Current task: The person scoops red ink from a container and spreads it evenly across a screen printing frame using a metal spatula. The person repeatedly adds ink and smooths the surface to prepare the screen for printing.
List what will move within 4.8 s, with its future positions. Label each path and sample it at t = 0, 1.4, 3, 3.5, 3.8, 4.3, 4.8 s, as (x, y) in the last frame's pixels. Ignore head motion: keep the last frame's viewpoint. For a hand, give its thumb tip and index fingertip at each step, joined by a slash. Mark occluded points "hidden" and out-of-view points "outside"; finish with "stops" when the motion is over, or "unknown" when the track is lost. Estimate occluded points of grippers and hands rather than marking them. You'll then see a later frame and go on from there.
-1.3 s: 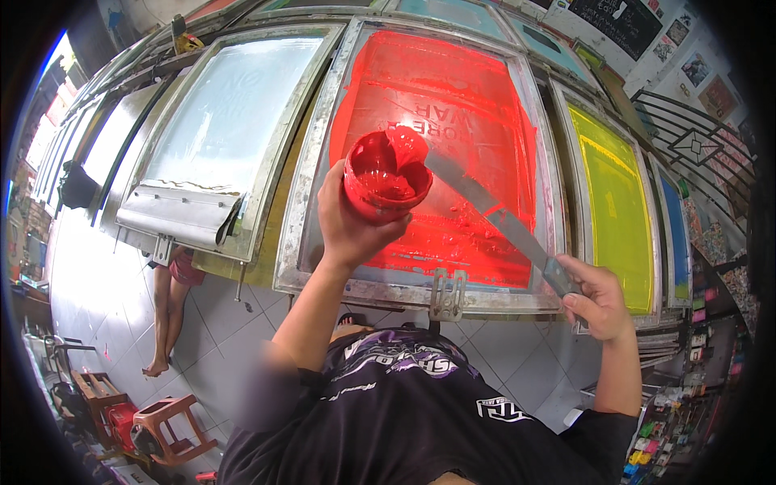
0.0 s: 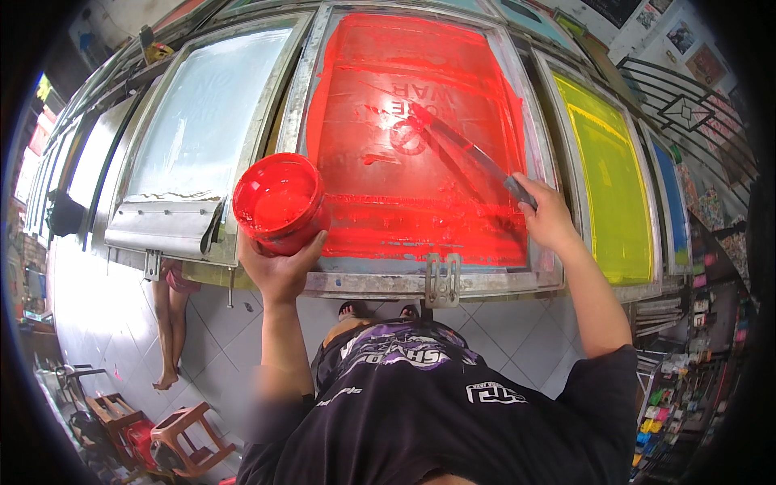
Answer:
red ink container: (281, 205) (277, 207) (326, 177) (312, 177) (312, 175) (294, 180) (274, 194)
long metal spatula: (473, 154) (458, 168) (431, 199) (448, 213) (468, 221) (494, 179) (520, 126)
left hand: (322, 232)/(270, 195) (318, 240)/(269, 199) (361, 210)/(306, 159) (345, 202)/(279, 166) (345, 201)/(280, 165) (331, 206)/(279, 172) (310, 219)/(266, 187)
right hand: (523, 203)/(517, 174) (498, 219)/(498, 197) (531, 251)/(519, 234) (561, 266)/(543, 249) (582, 270)/(561, 249) (533, 245)/(529, 215) (518, 158)/(529, 142)

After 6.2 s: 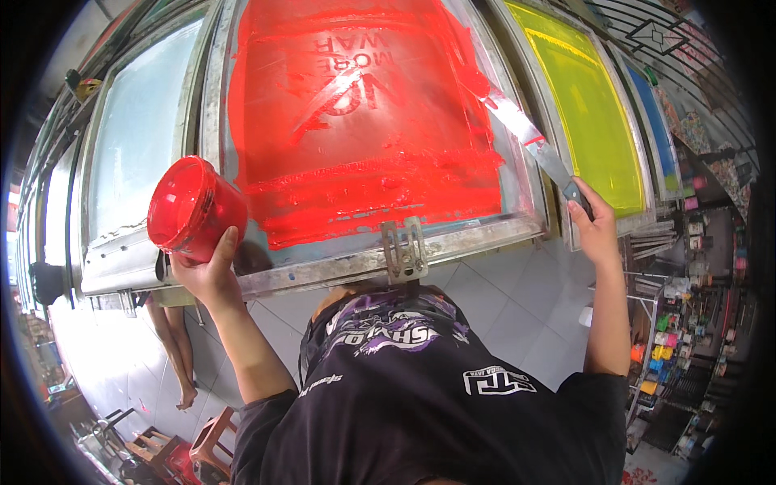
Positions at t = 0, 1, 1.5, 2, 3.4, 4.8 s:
red ink container: (195, 211) (216, 233) (212, 233) (200, 255) (191, 270) (249, 177)
long metal spatula: (524, 131) (564, 168) (544, 165) (516, 156) (370, 158) (477, 140)
left hand: (232, 228)/(190, 209) (246, 249)/(205, 234) (249, 253)/(201, 236) (232, 271)/(190, 255) (231, 286)/(185, 266) (293, 205)/(227, 167)
right hand: (569, 202)/(573, 179) (619, 183)/(621, 168) (597, 178)/(599, 162) (572, 164)/(571, 147) (440, 153)/(440, 135) (606, 139)/(600, 132)

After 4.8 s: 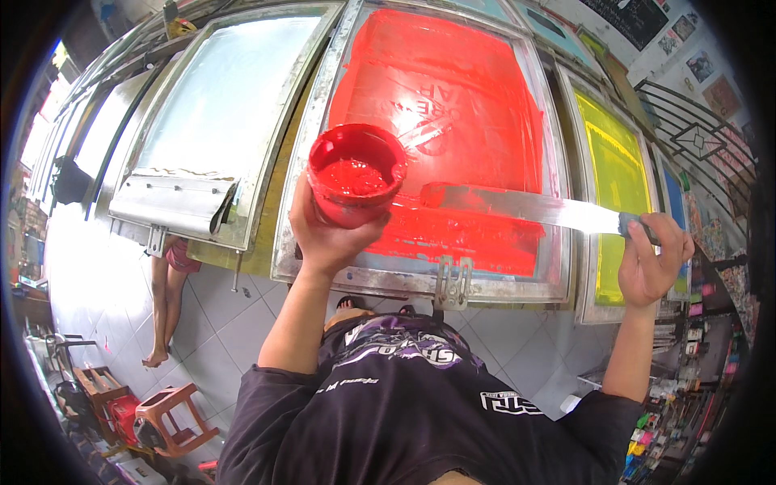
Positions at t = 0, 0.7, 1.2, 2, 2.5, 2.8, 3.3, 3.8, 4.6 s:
red ink container: (356, 176) (308, 188) (298, 188) (402, 179) (408, 184) (403, 182) (393, 202) (394, 214) (319, 200)
long metal spatula: (540, 209) (554, 260) (483, 246) (538, 166) (546, 172) (545, 163) (550, 177) (576, 188) (562, 252)
left hand: (386, 213)/(339, 159) (338, 220)/(304, 188) (329, 218)/(292, 185) (425, 222)/(381, 156) (431, 220)/(379, 160) (426, 226)/(378, 158) (396, 260)/(387, 168) (389, 273)/(389, 187) (333, 247)/(308, 186)
right hand: (632, 227)/(628, 220) (599, 279)/(603, 267) (533, 269)/(538, 257) (610, 219)/(618, 197) (656, 214)/(671, 194) (661, 205)/(674, 186) (649, 194)/(657, 178) (670, 196)/(677, 182) (606, 270)/(610, 260)

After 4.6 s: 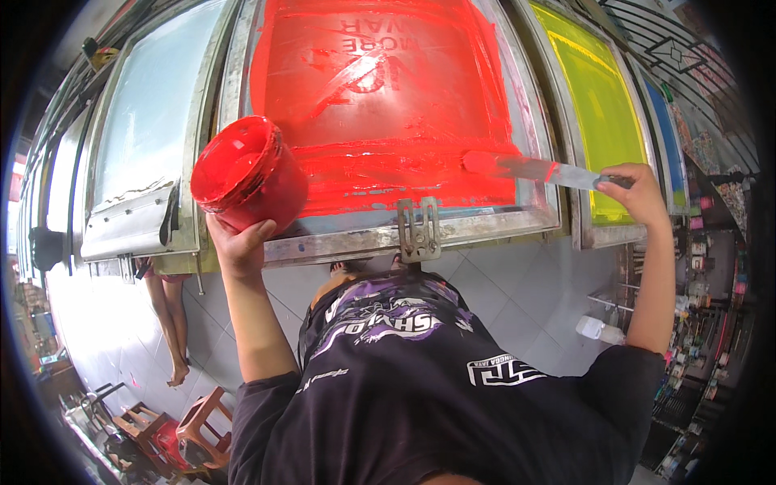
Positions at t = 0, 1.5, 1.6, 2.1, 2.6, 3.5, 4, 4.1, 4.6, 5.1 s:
red ink container: (247, 177) (297, 155) (317, 145) (343, 148) (334, 149) (315, 145) (301, 144) stops
long metal spatula: (546, 172) (467, 68) (479, 63) (508, 74) (505, 74) (461, 125) (435, 125) (435, 130) (435, 158) (432, 196)
left hand: (271, 223)/(236, 166) (325, 206)/(285, 138) (345, 203)/(300, 123) (365, 219)/(312, 111) (360, 219)/(305, 112) (344, 187)/(283, 131) (338, 184)/(278, 128) (341, 182)/(280, 125) (340, 183)/(276, 123) (328, 176)/(245, 127)
right hand: (600, 188)/(602, 177) (563, 101)/(556, 87) (591, 98)/(588, 74) (658, 92)/(671, 63) (639, 87)/(651, 58) (546, 143)/(537, 170) (510, 183)/(503, 235) (500, 197)/(488, 249) (508, 232)/(486, 281) (534, 277)/(523, 284)

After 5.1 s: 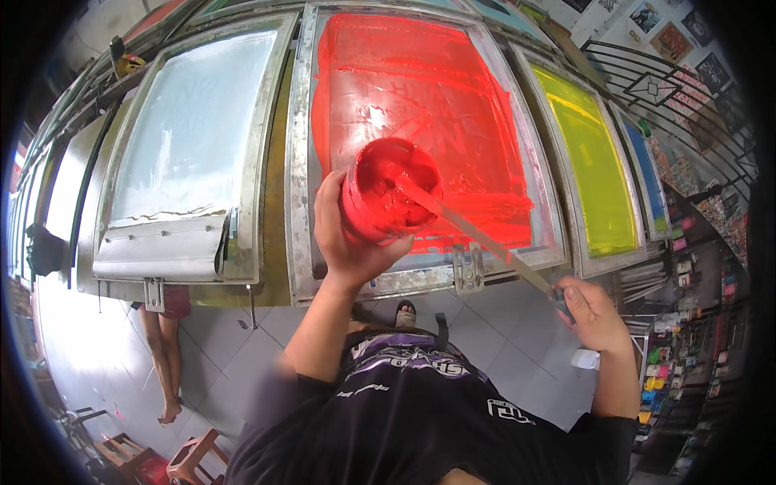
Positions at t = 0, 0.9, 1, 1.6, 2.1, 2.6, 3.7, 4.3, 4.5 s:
red ink container: (390, 192) (373, 178) (376, 178) (407, 177) (424, 177) (402, 159) (384, 166) (368, 162) (393, 167)
long metal spatula: (483, 239) (535, 196) (527, 193) (489, 146) (499, 137) (463, 175) (520, 177) (528, 157) (496, 168)
left hand: (404, 220)/(347, 169) (410, 212)/(357, 166) (413, 213)/(364, 169) (441, 216)/(389, 160) (458, 214)/(406, 157) (435, 193)/(378, 141) (418, 199)/(357, 149) (406, 204)/(356, 151) (422, 212)/(378, 152)
right hand: (564, 289)/(553, 299) (575, 280)/(564, 265) (551, 283)/(541, 258) (517, 240)/(505, 206) (529, 230)/(512, 193) (515, 257)/(513, 228) (583, 268)/(577, 240) (574, 249)/(564, 225) (552, 239)/(528, 221)

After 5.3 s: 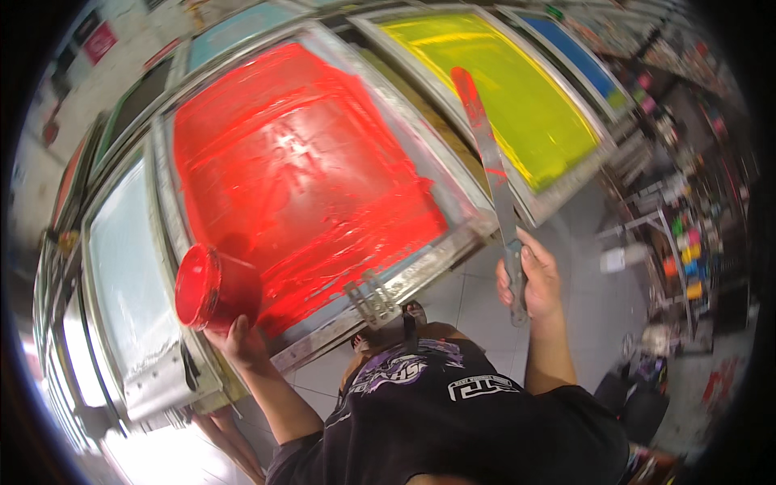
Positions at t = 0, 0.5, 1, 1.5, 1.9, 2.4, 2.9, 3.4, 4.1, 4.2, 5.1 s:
red ink container: (216, 290) (312, 278) (476, 254) (488, 242) (518, 214) (536, 193) (541, 184) (533, 185) stops
long metal spatula: (497, 182) (595, 177) (602, 147) (604, 156) (593, 127) (581, 101) (588, 125) (627, 133) (508, 187) (471, 221) (403, 102)
yellow-inked screen printing frame: (500, 91) (500, 91) (513, 99) (515, 95) (515, 88) (514, 82) (527, 88) (543, 93) stops
left hand: (242, 316)/(201, 288) (335, 308)/(278, 280) (486, 285)/(421, 261) (494, 272)/(443, 248) (519, 246)/(472, 218) (535, 217)/(496, 194) (535, 202)/(506, 186) (529, 209)/(485, 205) (437, 312)/(385, 356) (399, 343)/(352, 389) (210, 329)/(192, 324)
right hand: (529, 247)/(506, 223) (570, 239)/(582, 214) (580, 183)/(591, 174) (572, 176)/(586, 170) (577, 156)/(590, 149) (579, 138)/(587, 126) (587, 141)/(597, 131) (598, 172)/(606, 158) (545, 247)/(533, 223) (524, 261)/(511, 243) (436, 152)/(433, 127)

